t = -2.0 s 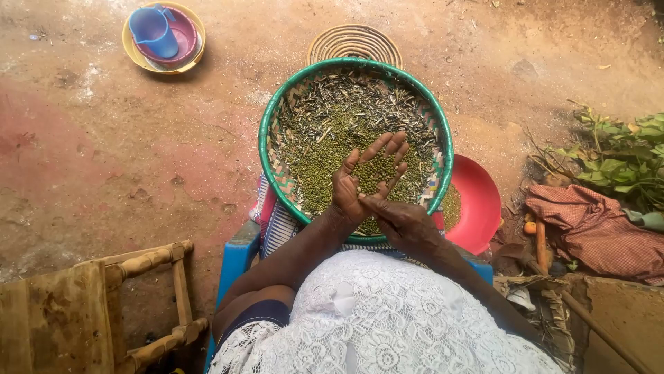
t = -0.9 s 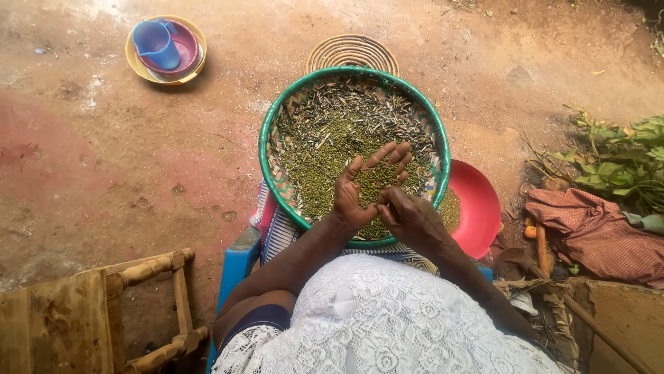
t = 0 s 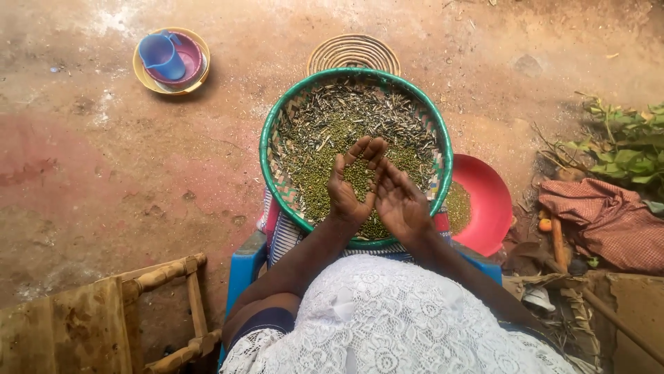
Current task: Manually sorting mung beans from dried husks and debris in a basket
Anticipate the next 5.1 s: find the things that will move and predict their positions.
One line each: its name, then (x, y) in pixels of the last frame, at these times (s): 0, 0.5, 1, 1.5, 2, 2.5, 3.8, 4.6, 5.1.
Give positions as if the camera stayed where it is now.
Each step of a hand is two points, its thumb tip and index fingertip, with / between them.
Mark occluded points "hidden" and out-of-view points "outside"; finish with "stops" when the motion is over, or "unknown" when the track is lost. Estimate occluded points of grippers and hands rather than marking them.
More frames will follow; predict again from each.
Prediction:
handful of green mung beans: (359, 178) (381, 187) (388, 187) (393, 188) (397, 191) (408, 190) (401, 192) stops
left hand: (336, 156)/(365, 138) (344, 177)/(384, 141) (381, 163)/(384, 151) (383, 180)/(385, 177) (390, 176)/(387, 178) (394, 181)/(397, 179) (391, 178)/(392, 176) (385, 182)/(394, 181) (390, 171)/(392, 173)
right hand: (405, 174)/(389, 159) (398, 173)/(376, 160) (411, 171)/(384, 159) (409, 167)/(380, 157) (415, 172)/(388, 164) (430, 169)/(397, 162) (416, 171)/(394, 170) (419, 175)/(398, 173) (420, 173)/(402, 174)

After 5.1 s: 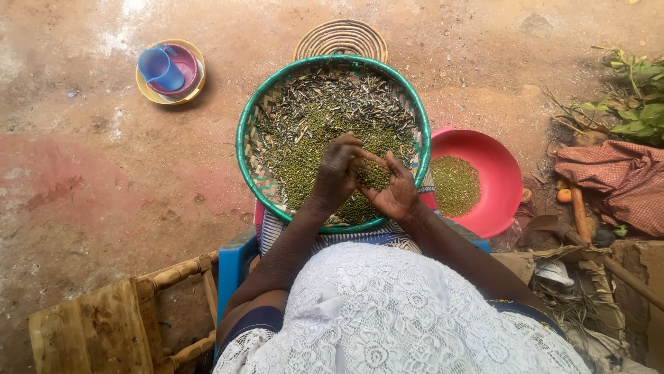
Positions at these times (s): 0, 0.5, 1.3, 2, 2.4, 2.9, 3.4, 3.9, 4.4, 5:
handful of green mung beans: (373, 176) (377, 169) (378, 169) (378, 170) (377, 173) (376, 178) (381, 154) (346, 161) (343, 162) (340, 163)
left hand: (362, 155)/(364, 157) (354, 165)/(355, 163) (358, 175)/(363, 174) (358, 171)/(360, 168) (245, 194)/(244, 203) (303, 65)/(262, 28) (336, 147)/(358, 134) (319, 146)/(344, 124) stops
right hand: (395, 154)/(375, 157) (399, 149)/(369, 144) (398, 149)/(367, 143) (399, 149)/(367, 143) (400, 151)/(366, 149) (398, 152)/(366, 148) (420, 139)/(380, 124) (396, 144)/(356, 113) (358, 167)/(349, 147) (387, 160)/(371, 143)

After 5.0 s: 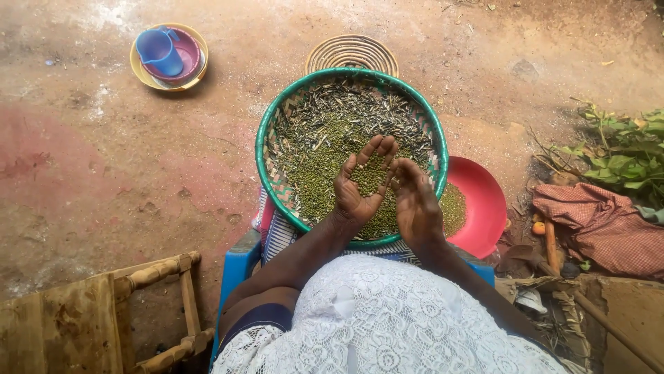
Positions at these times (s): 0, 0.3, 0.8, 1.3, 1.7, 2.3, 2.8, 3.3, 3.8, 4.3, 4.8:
handful of green mung beans: (368, 176) (385, 190) (393, 189) (485, 187) (510, 207) hidden hidden hidden hidden hidden hidden
handful of green mung beans: hidden hidden hidden hidden hidden hidden hidden hidden (383, 178) (377, 156) (360, 163)
left hand: (351, 156)/(377, 136) (369, 167)/(395, 152) (346, 169)/(365, 130) (347, 159)/(359, 141) (351, 154)/(361, 143) (346, 156)/(354, 146) (330, 150)/(339, 141) (334, 143)/(344, 136) (333, 143)/(345, 136) (341, 149)/(365, 131) (340, 147)/(361, 127)
right hand: (423, 179)/(404, 159) (408, 175)/(388, 163) (413, 176)/(391, 162) (503, 181)/(489, 166) (542, 202)/(520, 192) (553, 189)/(549, 177) (377, 201)/(373, 202) (361, 228)/(367, 221) (389, 167)/(380, 163) (437, 152)/(389, 123) (414, 156)/(396, 132)

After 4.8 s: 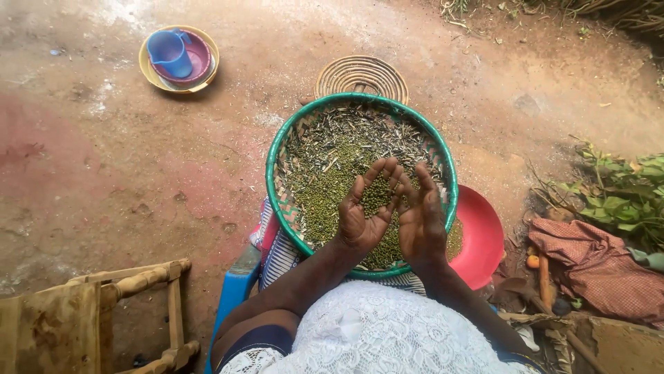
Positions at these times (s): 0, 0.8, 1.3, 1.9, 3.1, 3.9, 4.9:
handful of green mung beans: (377, 194) (391, 201) (394, 197) (380, 201) (382, 206) (381, 211) (378, 216)
left hand: (358, 176)/(381, 159) (348, 197)/(351, 152) (359, 180)/(387, 163) (361, 179)/(392, 162) (363, 177)/(401, 169) (357, 175)/(406, 171) (360, 175)/(410, 176)
right hand: (435, 196)/(417, 168) (419, 189)/(393, 172) (458, 205)/(424, 161) (404, 211)/(403, 190) (394, 211)/(391, 202) (394, 206)/(386, 199) (374, 207)/(374, 206)

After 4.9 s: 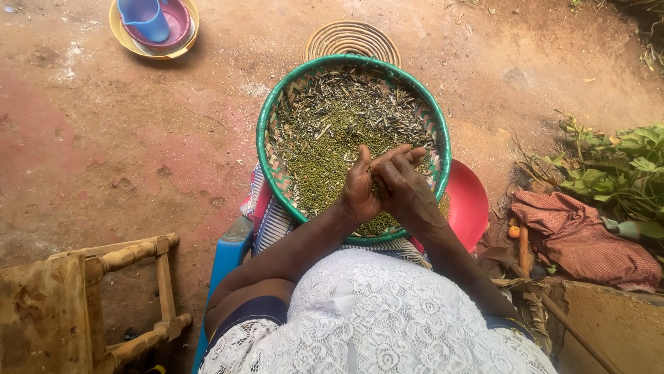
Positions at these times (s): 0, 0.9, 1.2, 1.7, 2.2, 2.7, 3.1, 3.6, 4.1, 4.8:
handful of green mung beans: (376, 184) (382, 172) (376, 181) (381, 169) (382, 166) (381, 174) (382, 170) (383, 166) (380, 173) (369, 178)
left hand: (358, 142)/(408, 143) (357, 138)/(404, 135) (344, 140)/(404, 136) (337, 141)/(401, 130) (342, 141)/(403, 133) (341, 141)/(402, 133) (343, 142)/(403, 134) (344, 140)/(404, 133) (347, 138)/(398, 129) (349, 139)/(400, 130)
right hand: (372, 174)/(373, 173) (405, 170)/(400, 162) (382, 174)/(378, 163) (380, 183)/(374, 173) (379, 183)/(372, 175) (389, 184)/(386, 186) (387, 184)/(380, 177) (375, 185)/(369, 181) (413, 176)/(401, 161) (377, 188)/(373, 169)

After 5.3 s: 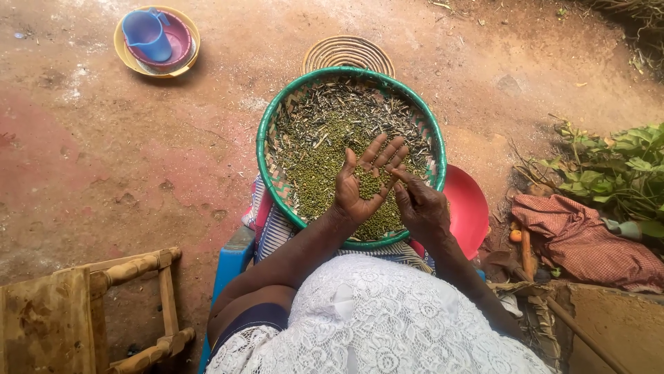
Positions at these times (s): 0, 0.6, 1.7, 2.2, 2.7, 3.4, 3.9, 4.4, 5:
handful of green mung beans: (370, 182) (367, 183) (363, 182) (361, 182) (374, 184) (391, 188) (496, 196) hidden hidden
left hand: (344, 147)/(385, 134) (345, 149)/(379, 134) (346, 146)/(382, 135) (347, 146)/(376, 132) (349, 162)/(366, 130) (344, 148)/(359, 131) (363, 154)/(370, 141) (352, 151)/(359, 140) (338, 141)/(344, 132)
right hand: (397, 185)/(390, 170) (384, 192)/(377, 175) (553, 137)/(553, 128) (425, 167)/(412, 129) (399, 168)/(375, 152) (411, 174)/(389, 159) (510, 188)/(502, 180) (483, 175)/(490, 165) (350, 210)/(346, 203)

